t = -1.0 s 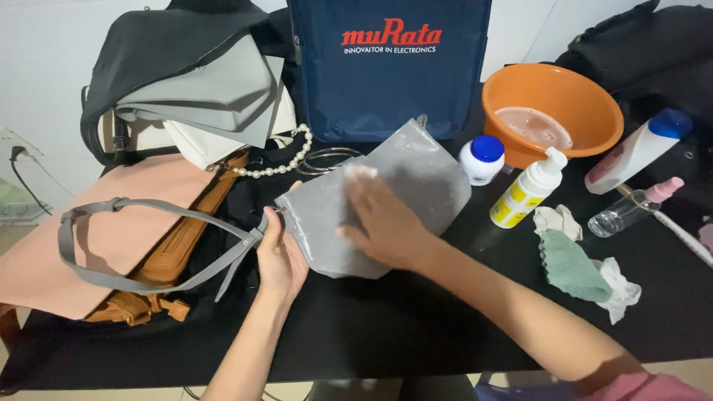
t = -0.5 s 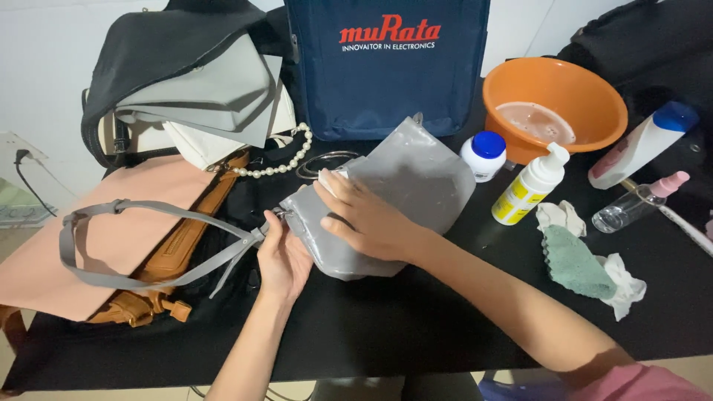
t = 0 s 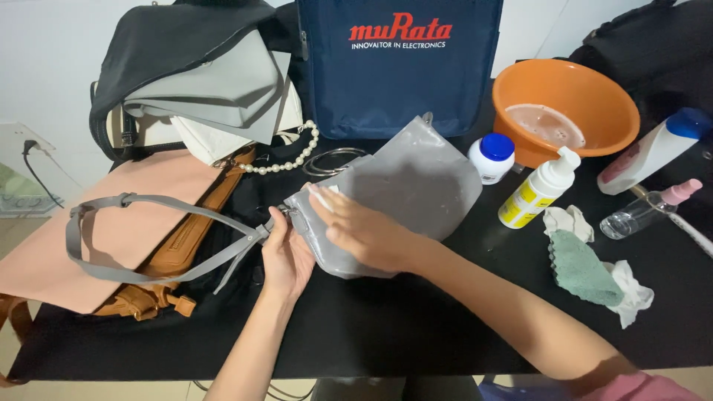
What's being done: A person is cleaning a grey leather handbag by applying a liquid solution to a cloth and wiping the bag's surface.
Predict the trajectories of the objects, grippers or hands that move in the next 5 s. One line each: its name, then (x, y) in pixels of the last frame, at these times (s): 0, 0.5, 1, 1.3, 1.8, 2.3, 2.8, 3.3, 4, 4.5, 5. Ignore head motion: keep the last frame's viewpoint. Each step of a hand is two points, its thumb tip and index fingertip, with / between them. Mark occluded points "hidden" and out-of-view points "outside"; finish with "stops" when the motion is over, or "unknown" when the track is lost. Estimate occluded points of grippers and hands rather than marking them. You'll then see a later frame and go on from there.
grey leather handbag: (387, 199) (389, 202) (387, 201) (386, 200) (394, 205) (394, 203) (396, 206) stops
small white wiping cloth: (323, 192) (350, 251) (365, 167) (328, 208) (359, 215) (350, 167) (372, 227) (389, 230) (448, 199) (422, 227) (375, 252)
left hand: (267, 199)/(312, 189) (302, 211)/(307, 183) (328, 228)/(307, 183) (328, 230)/(307, 185) (335, 231)/(311, 186) (338, 233)/(323, 195) (337, 231)/(319, 185) (337, 225)/(326, 192) (342, 225)/(339, 195) (339, 231)/(332, 194) (342, 231)/(334, 196)
right hand: (331, 229)/(310, 204) (371, 249)/(341, 263) (357, 204)/(346, 173) (340, 249)/(316, 221) (397, 206)/(405, 242) (346, 220)/(329, 181) (391, 260)/(362, 243) (422, 261)/(388, 248) (421, 241)/(431, 200) (413, 287)/(414, 229) (368, 330)/(365, 259)

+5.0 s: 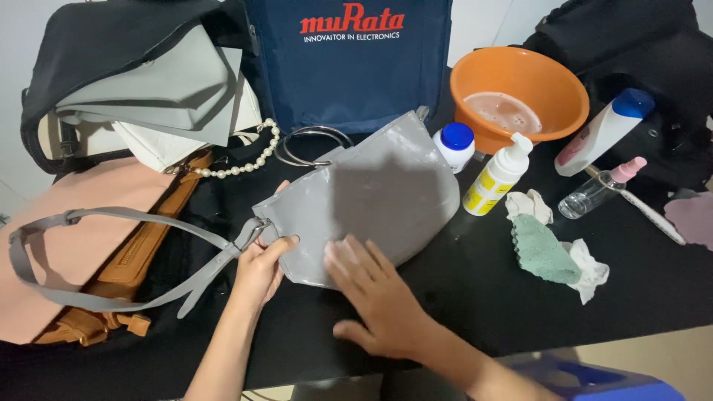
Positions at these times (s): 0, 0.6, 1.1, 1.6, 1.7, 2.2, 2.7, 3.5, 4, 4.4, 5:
small white wiping cloth: (338, 252) (352, 203) (315, 168) (306, 182) (282, 221) (372, 159) (394, 133) (434, 166) (380, 225) (367, 231) (439, 206)
left hand: (303, 233)/(293, 196) (278, 220)/(286, 188) (244, 211)/(279, 183) (245, 207)/(283, 187) (244, 211)/(280, 187) (304, 232)/(283, 192) (306, 238)/(287, 222) (310, 239)/(295, 193) (307, 240)/(308, 241) (304, 238)/(293, 190) (303, 238)/(293, 191)
right hand: (334, 332)/(328, 260) (314, 253)/(344, 203) (288, 232)/(298, 176) (282, 250)/(288, 190) (275, 286)/(270, 219) (353, 192)/(357, 173) (384, 166)/(366, 141) (413, 204)/(426, 163) (388, 272)/(378, 231) (365, 289)/(358, 240) (421, 250)/(425, 215)

